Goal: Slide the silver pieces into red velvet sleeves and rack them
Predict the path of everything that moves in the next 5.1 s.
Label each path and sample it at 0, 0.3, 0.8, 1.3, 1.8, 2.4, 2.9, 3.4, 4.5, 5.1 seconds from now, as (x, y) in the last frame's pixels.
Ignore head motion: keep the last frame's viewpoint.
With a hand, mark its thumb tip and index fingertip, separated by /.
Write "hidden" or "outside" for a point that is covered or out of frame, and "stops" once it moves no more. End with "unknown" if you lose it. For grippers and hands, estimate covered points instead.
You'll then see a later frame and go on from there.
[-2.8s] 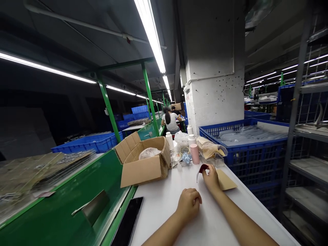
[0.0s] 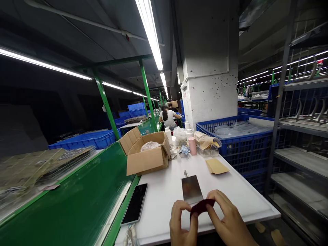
red velvet pad: (202, 206) (201, 212) (203, 211) (195, 196) (193, 191) stops
left hand: (195, 213)/(191, 213) (195, 215)/(195, 220) (191, 210)/(192, 215) (186, 194)/(186, 197) (185, 186)/(186, 193) stops
right hand: (209, 205)/(207, 204) (213, 211)/(209, 205) (212, 203)/(212, 205) (204, 191)/(205, 195) (200, 183)/(201, 188) stops

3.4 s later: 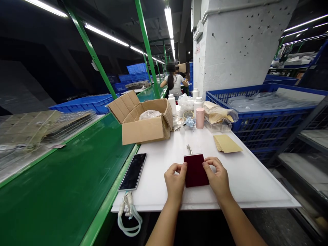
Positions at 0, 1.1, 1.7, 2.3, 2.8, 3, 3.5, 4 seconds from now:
left hand: (186, 164)/(186, 172) (186, 163)/(186, 171) (186, 163)/(186, 172) (186, 163)/(185, 171) (185, 163)/(184, 173) (184, 162)/(182, 174) (185, 157)/(180, 171) (185, 159)/(178, 172)

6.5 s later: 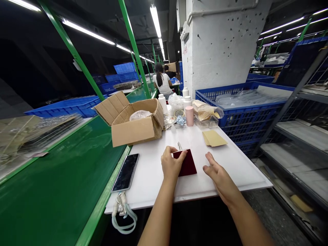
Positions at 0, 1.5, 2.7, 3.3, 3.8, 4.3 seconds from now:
red velvet pad: (187, 163) (185, 152) (185, 152) (188, 154) (185, 160) (188, 165)
silver metal plate with curved stem: (186, 163) (186, 153) (185, 153) (188, 155) (185, 159) (188, 164)
left hand: (184, 151)/(177, 152) (188, 165)/(183, 158) (183, 165)/(184, 157) (183, 163)/(186, 160) (177, 161)/(182, 169) (183, 164)/(187, 166)
right hand: (203, 166)/(203, 155) (189, 163)/(189, 155) (198, 160)/(191, 155) (196, 159)/(192, 163) (196, 159)/(193, 168) (196, 159)/(192, 167)

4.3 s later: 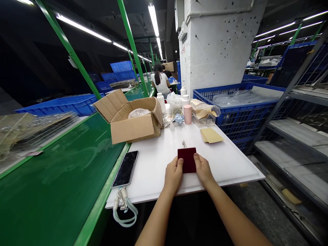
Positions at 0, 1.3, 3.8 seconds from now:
left hand: (182, 159)/(186, 161) (183, 170)/(183, 156) (180, 164)/(178, 157)
right hand: (195, 154)/(190, 162) (192, 157)/(193, 152) (196, 169)/(193, 155)

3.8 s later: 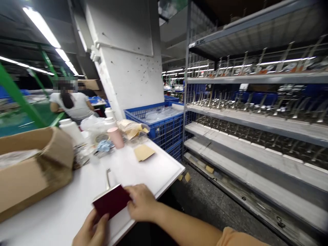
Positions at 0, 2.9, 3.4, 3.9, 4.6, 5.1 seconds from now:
red velvet pad: (112, 202) (264, 110) hidden hidden hidden hidden
silver metal plate with curved stem: (112, 200) (266, 109) hidden hidden hidden hidden
right hand: (129, 206)/(122, 191) (267, 112)/(272, 113) unknown

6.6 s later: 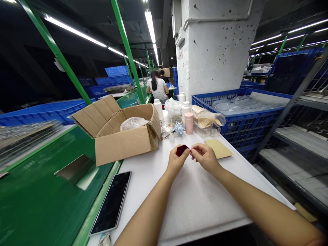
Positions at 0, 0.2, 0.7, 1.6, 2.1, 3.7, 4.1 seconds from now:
red velvet pad: (182, 150) (182, 149) (183, 150) (189, 161) (189, 149) (180, 145) (180, 145)
tan backing paper: hidden hidden hidden (193, 166) (192, 156) hidden (205, 123)
left hand: (191, 149)/(187, 153) (191, 149)/(188, 154) (190, 150)/(187, 156) (192, 152)/(192, 153) (189, 151)/(187, 152) (171, 144)/(172, 144) (172, 144)/(173, 144)

